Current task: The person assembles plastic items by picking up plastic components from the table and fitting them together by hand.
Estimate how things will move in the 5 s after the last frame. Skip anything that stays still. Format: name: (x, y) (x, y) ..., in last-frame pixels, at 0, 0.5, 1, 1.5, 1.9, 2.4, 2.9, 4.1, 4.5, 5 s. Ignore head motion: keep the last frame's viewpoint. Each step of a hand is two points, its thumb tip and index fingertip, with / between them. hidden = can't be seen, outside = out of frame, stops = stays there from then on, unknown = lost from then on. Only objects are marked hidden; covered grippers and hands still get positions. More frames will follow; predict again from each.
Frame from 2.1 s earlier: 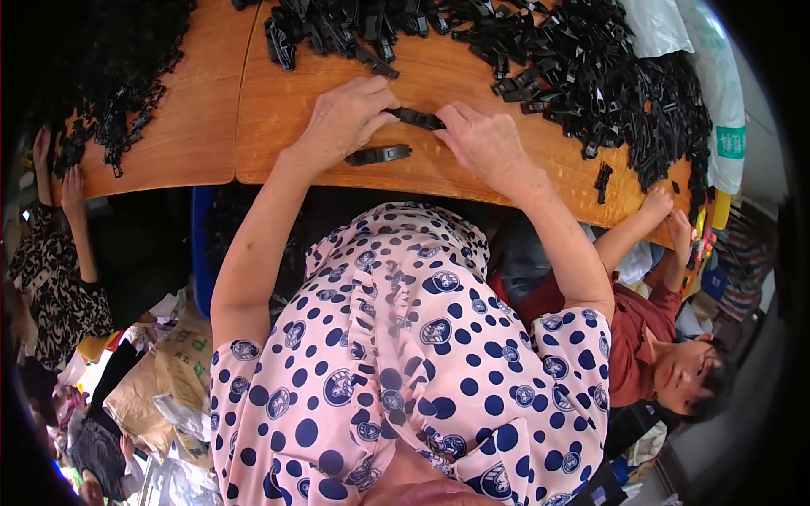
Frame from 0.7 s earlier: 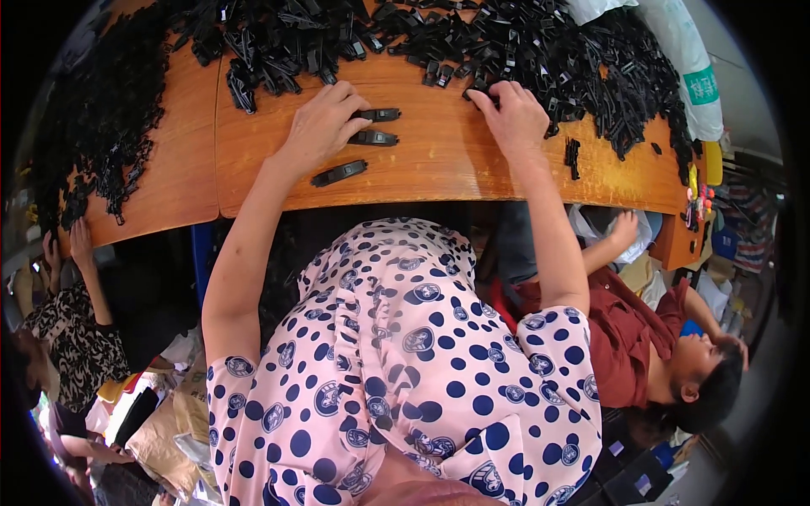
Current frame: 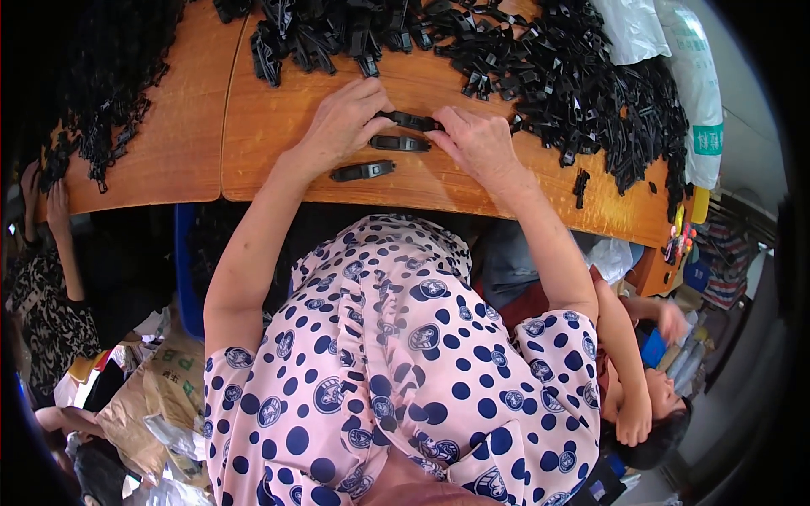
black plastic clip: hidden hidden (386, 65) (410, 95) (419, 100) (416, 94) (423, 109) stops
small black plastic lever: hidden hidden (482, 83) (457, 99) (446, 101) hidden hidden hidden hidden hidden
small black plastic lever: hidden hidden hidden hidden hidden hidden (470, 71) (475, 87) (451, 89) hidden
left hand: (387, 123)/(382, 109) (383, 117)/(384, 104) (368, 61)/(382, 53) (385, 92)/(388, 73) (396, 100)/(396, 88) (396, 100)/(396, 91) (335, 38)/(358, 26) (408, 84)/(417, 67) (409, 85)/(409, 72) (396, 89)/(388, 67)
right hand: (432, 134)/(442, 122) (418, 119)/(424, 108) (483, 62)/(482, 42) (455, 105)/(459, 99) (446, 107)/(453, 94) (423, 102)/(433, 94) (478, 80)/(472, 65) (473, 87)/(480, 79) (446, 95)/(454, 84) (437, 100)/(440, 76)

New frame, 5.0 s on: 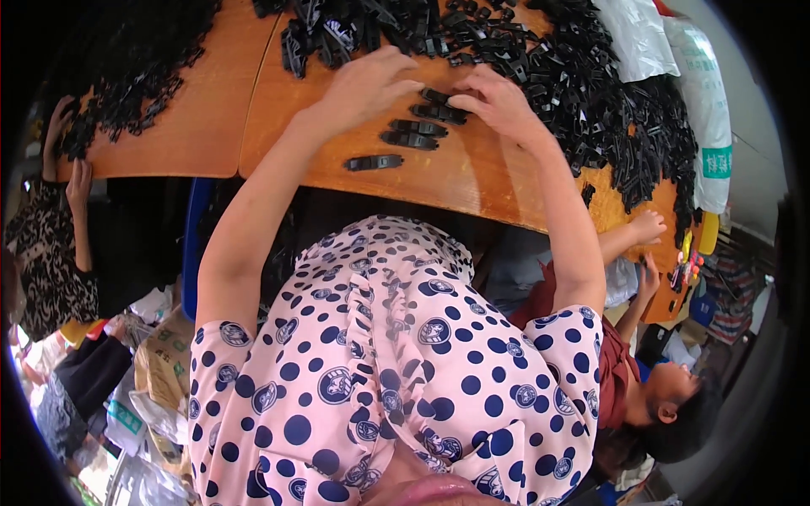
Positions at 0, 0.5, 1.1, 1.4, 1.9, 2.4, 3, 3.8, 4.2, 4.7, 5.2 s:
black plastic clip: (373, 162) (330, 177) hidden hidden hidden hidden hidden hidden hidden hidden hidden
black plastic clip: (409, 140) (354, 169) hidden hidden hidden hidden hidden hidden hidden hidden hidden
black plastic clip: (419, 128) (351, 159) hidden hidden hidden hidden hidden hidden hidden hidden hidden
black plastic clip: (438, 113) (360, 145) hidden hidden hidden hidden hidden hidden hidden hidden hidden
black plastic clip: (439, 97) (367, 131) hidden hidden hidden hidden hidden hidden hidden hidden hidden
black plastic clip: hidden hidden hidden hidden (367, 129) (383, 138) (384, 143) (390, 143) (384, 156) (382, 166) (382, 166)
small black plastic lever: hidden hidden hidden hidden (524, 136) (461, 123) (422, 143) (417, 154) hidden hidden hidden
black plastic clip: hidden hidden hidden hidden (329, 75) (329, 75) (329, 75) (329, 75) (329, 75) (345, 84) (354, 91)
left hand: (414, 94)/(408, 74) (333, 187)/(328, 160) (244, 179)/(238, 166) (283, 55)/(295, 36) (337, 139)/(336, 126) (364, 146)/(364, 130) (365, 149)/(365, 136) (372, 152)/(370, 140) (354, 157)/(356, 140) (334, 90)/(332, 76) (373, 130)/(378, 122)
right hand: (452, 108)/(456, 86) (382, 178)/(352, 139) (291, 196)/(279, 185) (469, 158)/(471, 149) (520, 148)/(532, 138) (459, 129)/(468, 116) (427, 154)/(429, 138) (418, 163)/(421, 150) (452, 142)/(460, 133) (525, 142)/(528, 135) (459, 125)/(458, 121)

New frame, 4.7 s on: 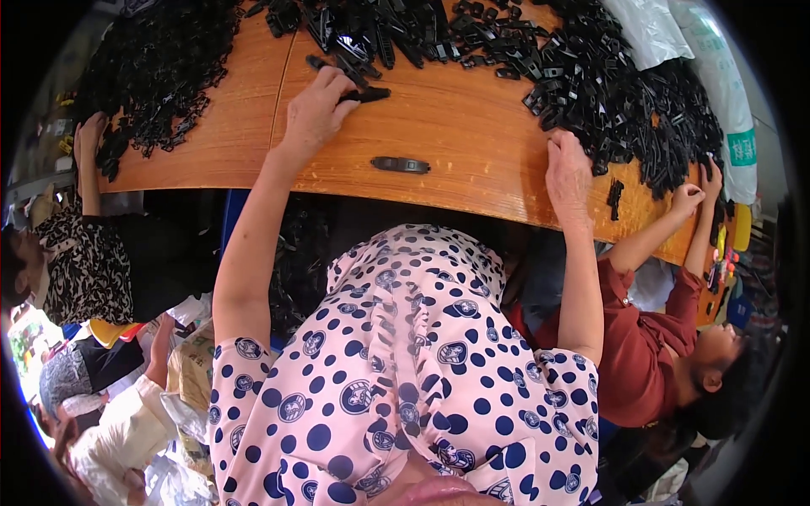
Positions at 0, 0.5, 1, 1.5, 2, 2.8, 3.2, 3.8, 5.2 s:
black plastic clip: hidden (410, 111) (415, 119) (421, 129) (431, 141) (435, 147) stops
small black plastic lever: hidden (435, 154) (430, 155) (462, 144) (456, 150) hidden hidden hidden hidden
black plastic clip: (363, 95) (371, 100) (371, 100) (371, 100) (371, 100) (398, 109) (430, 122) (433, 122) (434, 129)
black plastic clip: hidden (396, 84) (396, 84) (396, 84) (396, 84) (396, 84) (396, 84) (396, 84) (438, 103)
small black plastic lever: hidden hidden hidden hidden hidden hidden (539, 118) (575, 125) hidden
left hand: (355, 102)/(352, 87) (395, 138)/(399, 130) (399, 140)/(395, 124) (406, 144)/(402, 128) (413, 150)/(413, 137) (377, 118)/(371, 106) (409, 129)/(410, 114) (417, 130)/(416, 117) (424, 111)/(429, 93)
right hand: (549, 143)/(551, 136) (480, 130)/(479, 126) (444, 161)/(429, 149) (460, 152)/(463, 134) (458, 159)/(462, 145) (544, 128)/(550, 125) (540, 131)/(555, 126) (565, 104)/(578, 107) (526, 137)/(525, 120)

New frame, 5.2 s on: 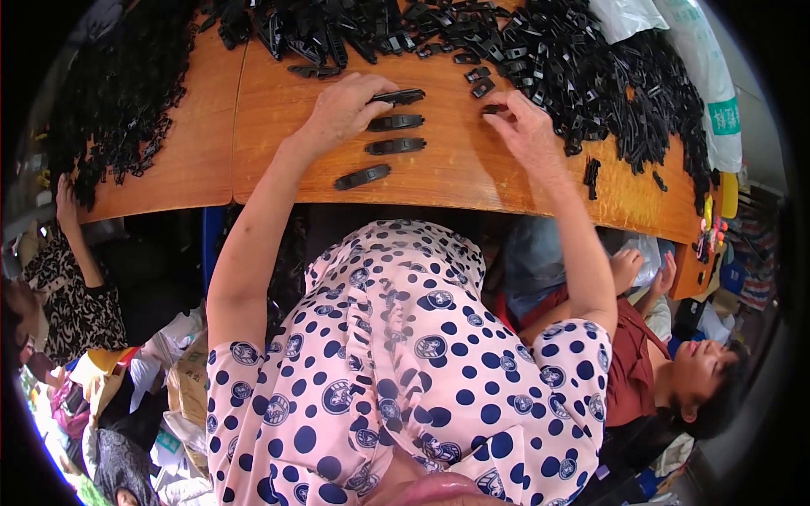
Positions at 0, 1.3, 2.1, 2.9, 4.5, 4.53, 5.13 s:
black plastic clip: (362, 177) (362, 177) (362, 177) (362, 177) (362, 177) (362, 177) (343, 164)
black plastic clip: (395, 145) (395, 145) (395, 145) (395, 145) (395, 145) (395, 145) (355, 156)
black plastic clip: (395, 123) (395, 123) (395, 123) (395, 123) (395, 123) (395, 123) (347, 149)
black plastic clip: (396, 97) (420, 108) (420, 108) (420, 108) (420, 108) (420, 108) (367, 137)
black plastic clip: hidden (317, 72) (404, 78) (416, 98) (426, 92) (425, 90) (372, 117)
small black plastic lever: hidden hidden (479, 112) (463, 113) (441, 92) (440, 89) hidden
left hand: (385, 106)/(389, 86) (379, 101)/(373, 87) (390, 81)/(388, 66) (394, 99)/(397, 86) (411, 95)/(409, 83) (410, 93)/(408, 82) (353, 168)/(346, 127)
right hand: (494, 122)/(491, 104) (450, 102)/(451, 87) (478, 117)/(484, 105) (466, 122)/(463, 106) (436, 100)/(445, 87) (433, 98)/(443, 86) (388, 160)/(364, 126)

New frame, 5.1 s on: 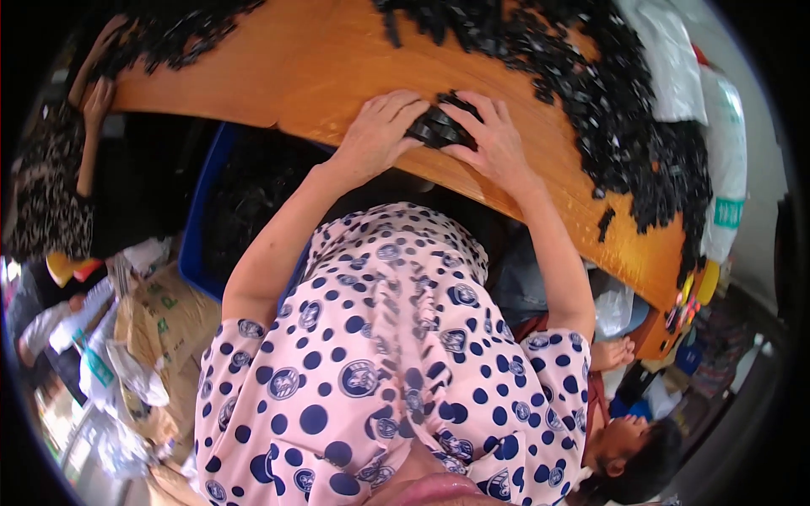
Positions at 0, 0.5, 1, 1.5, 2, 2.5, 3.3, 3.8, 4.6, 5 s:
black plastic clip: hidden hidden hidden hidden hidden (449, 89) (462, 135) stops
black plastic clip: hidden hidden hidden hidden hidden (423, 89) (423, 89) (423, 89) (431, 76) (450, 120)
small black plastic lever: hidden hidden hidden hidden (521, 125) (519, 140) (511, 148) (473, 153) hidden hidden
small black plastic lever: hidden hidden hidden hidden (522, 111) (511, 117) (511, 117) (511, 117) (508, 123) (512, 139)
left hand: (414, 143)/(428, 102) (241, 238)/(227, 213) (390, 35)/(422, 16) (493, 42)/(494, 33) (440, 75)/(455, 60) (420, 112)/(428, 97) (432, 143)/(453, 126) (433, 141)/(435, 127) (424, 92)/(439, 63) (453, 115)/(446, 97)
right hand: (449, 148)/(445, 108) (273, 216)/(244, 199) (532, 135)/(544, 116) (533, 109)/(541, 96) (512, 127)/(519, 118) (516, 146)/(524, 139) (506, 155)/(515, 149) (471, 160)/(480, 153) (509, 131)/(506, 120) (506, 142)/(513, 132)

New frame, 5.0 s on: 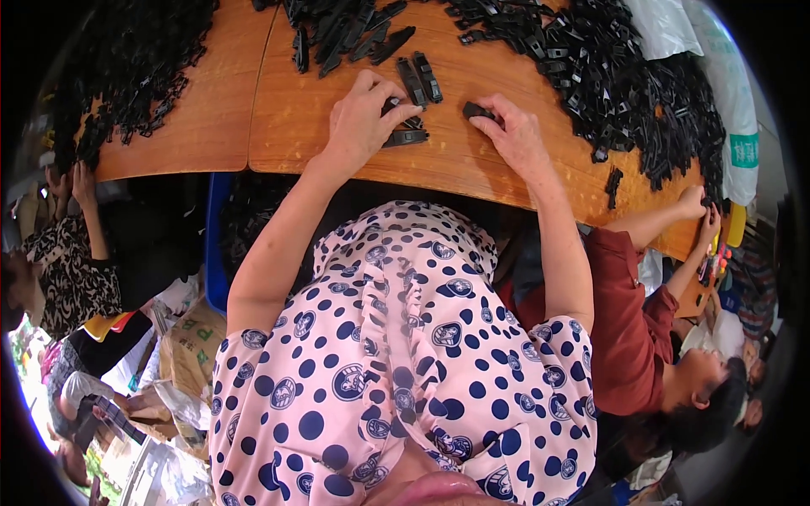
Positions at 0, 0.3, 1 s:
black plastic clip: (401, 114) (396, 114) (422, 120)
small black plastic lever: (478, 113) (480, 110) (439, 124)
left hand: (408, 106)/(397, 89) (382, 122)/(383, 100) (415, 127)/(412, 116)
right hand: (474, 118)/(480, 105) (479, 116)/(486, 106) (439, 135)/(448, 125)

